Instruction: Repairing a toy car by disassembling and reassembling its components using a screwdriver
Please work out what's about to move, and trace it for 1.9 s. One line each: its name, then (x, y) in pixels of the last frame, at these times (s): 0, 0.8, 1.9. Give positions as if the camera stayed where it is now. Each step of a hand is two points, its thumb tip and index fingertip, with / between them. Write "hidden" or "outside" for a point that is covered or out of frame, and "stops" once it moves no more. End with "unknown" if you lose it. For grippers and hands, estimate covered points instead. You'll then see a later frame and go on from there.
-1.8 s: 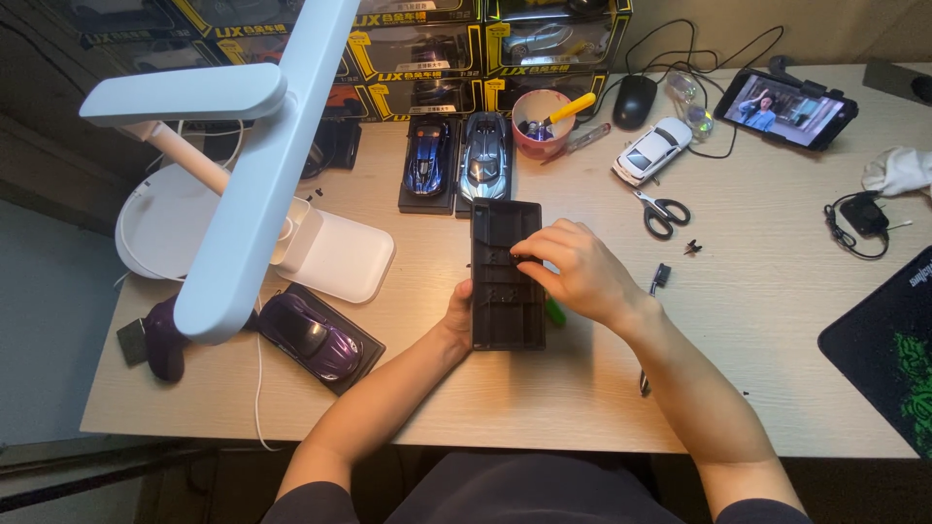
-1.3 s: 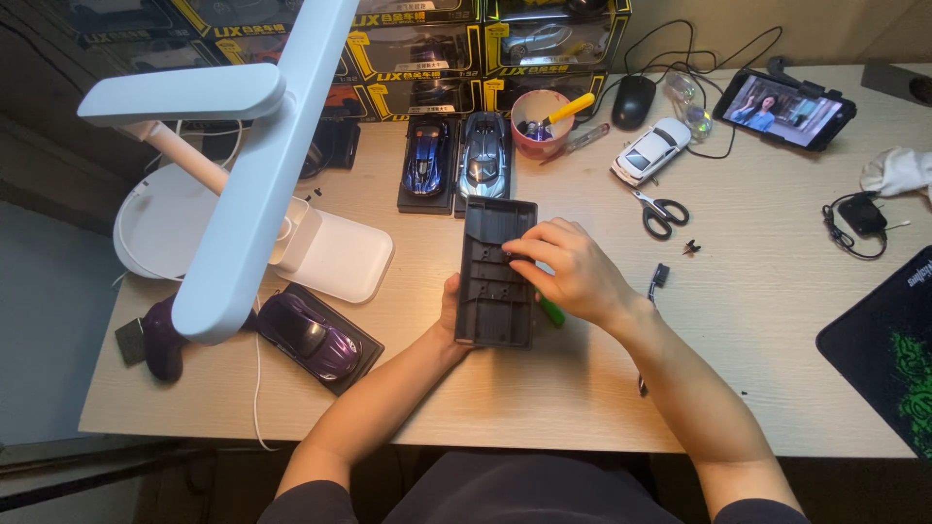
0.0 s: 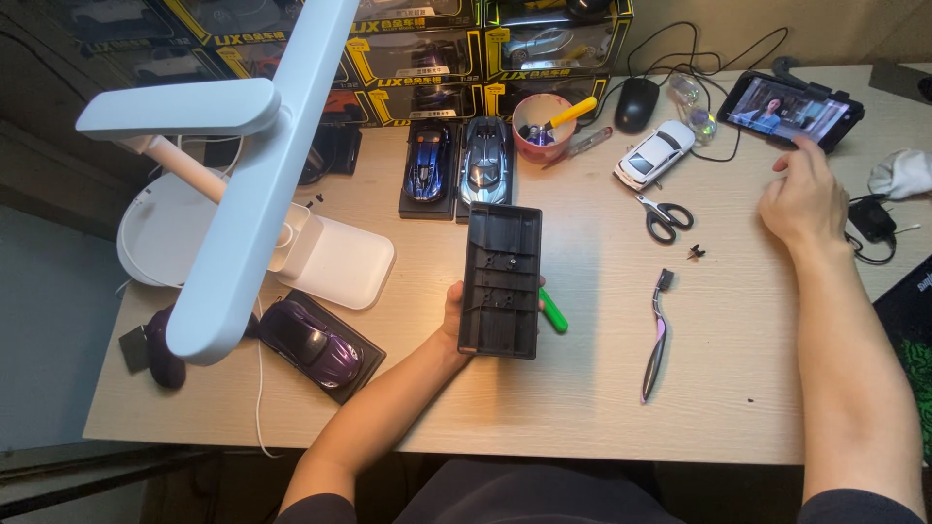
left hand: (462, 287)/(532, 264) (460, 268)/(531, 260) (466, 286)/(536, 267)
right hand: (786, 183)/(779, 173) (597, 299)/(598, 290) (788, 182)/(781, 171)

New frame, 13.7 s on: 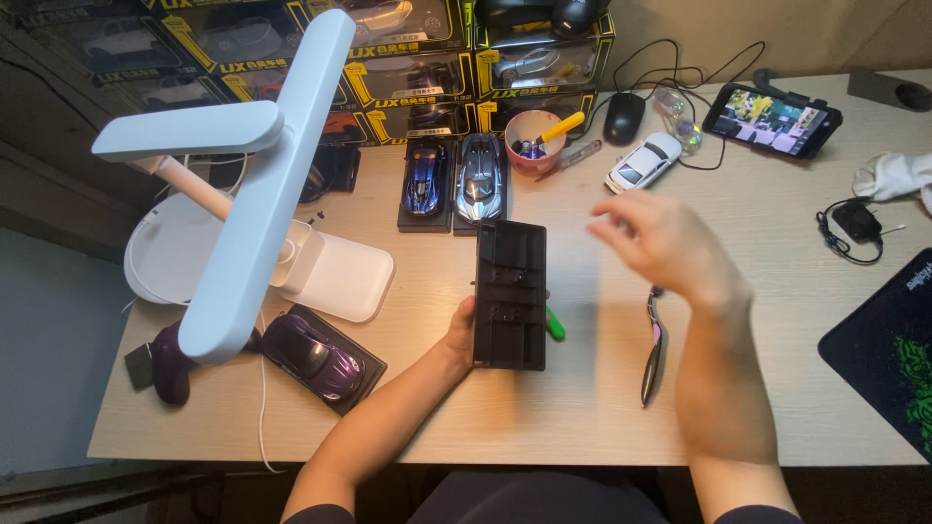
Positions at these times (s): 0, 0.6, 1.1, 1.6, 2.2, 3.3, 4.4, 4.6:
small black plastic fastener: hidden (687, 253) (673, 235) (518, 304) (504, 303) hidden hidden hidden
left hand: (471, 289)/(536, 276) (469, 290)/(529, 270) (469, 290)/(529, 273) (468, 285)/(524, 280) (473, 287)/(521, 290) (488, 298)/(521, 286) stops
right hand: (597, 229)/(596, 223) (688, 267)/(685, 249) (677, 244)/(676, 240) (530, 306)/(516, 300) (516, 300)/(503, 296) (515, 303)/(505, 299) (499, 297)/(510, 297) (500, 299)/(505, 293)

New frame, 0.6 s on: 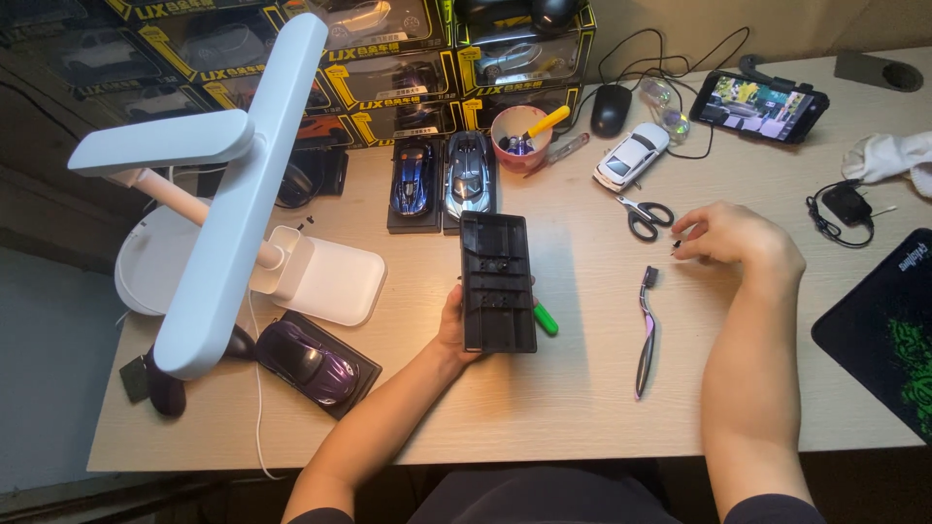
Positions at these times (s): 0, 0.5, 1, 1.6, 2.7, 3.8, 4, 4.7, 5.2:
small black plastic fastener: (677, 243) (662, 225) (506, 300) (493, 300) hidden hidden hidden hidden hidden
left hand: (458, 289)/(518, 266) (458, 288)/(519, 269) (459, 284)/(515, 277) (464, 285)/(512, 286) (478, 296)/(512, 283) (475, 295)/(511, 288) (474, 292)/(511, 283) (474, 292)/(517, 289) (473, 290)/(522, 284)
right hand: (679, 257)/(675, 240) (665, 235)/(664, 230) (518, 302)/(504, 296) (505, 297)/(491, 293) (504, 300)/(494, 296) (487, 295)/(499, 294) (488, 297)/(494, 290) (487, 320)/(488, 309) (501, 318)/(501, 305)

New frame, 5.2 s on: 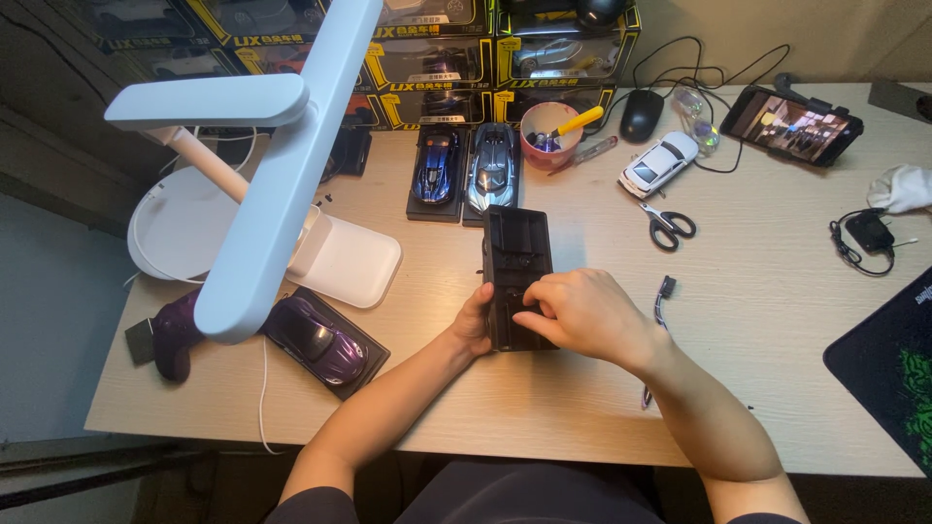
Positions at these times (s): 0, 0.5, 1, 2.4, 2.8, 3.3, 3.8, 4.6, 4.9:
black toy car on black display base: (520, 277) (522, 278) (523, 281) (524, 283) (526, 283) (524, 284) (524, 283) (526, 286) (531, 294)

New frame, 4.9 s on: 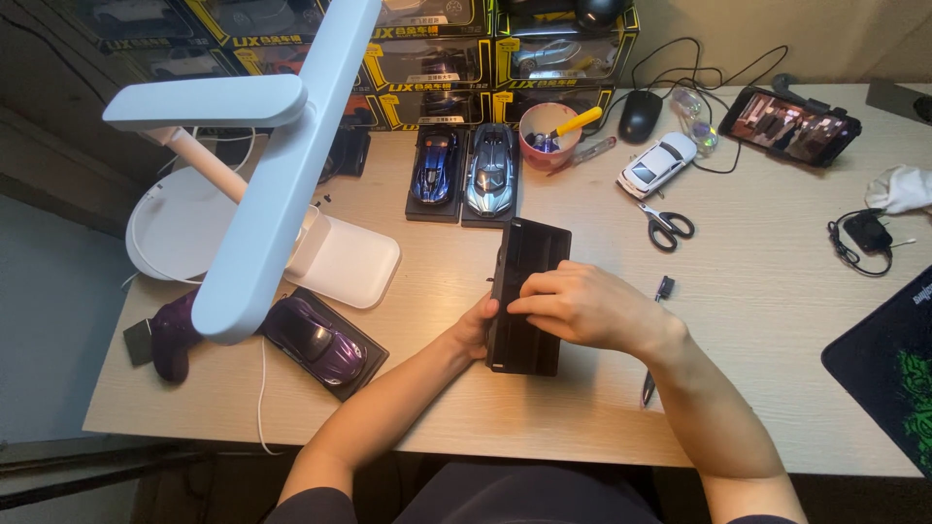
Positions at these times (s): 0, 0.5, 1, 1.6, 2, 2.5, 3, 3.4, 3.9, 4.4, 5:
black toy car on black display base: (529, 295) (525, 285) (526, 297) (525, 294) (524, 293) (489, 249) (513, 224) (491, 233) (496, 244) (513, 255) (511, 257)
left hand: (492, 301)/(534, 290) (489, 293)/(533, 283) (476, 278)/(522, 270) (457, 272)/(505, 265) (468, 265)/(523, 257) (419, 261)/(492, 232) (395, 274)/(478, 231) (507, 302)/(454, 230) (522, 314)/(462, 237) (532, 323)/(484, 245) (525, 324)/(479, 238)
right hand: (522, 316)/(516, 311) (507, 299)/(534, 312) (517, 316)/(514, 309) (506, 313)/(513, 301) (504, 315)/(514, 300) (517, 376)/(518, 250) (532, 303)/(530, 221) (515, 299)/(518, 246) (524, 279)/(531, 262) (537, 283)/(549, 283) (562, 268)/(560, 264)

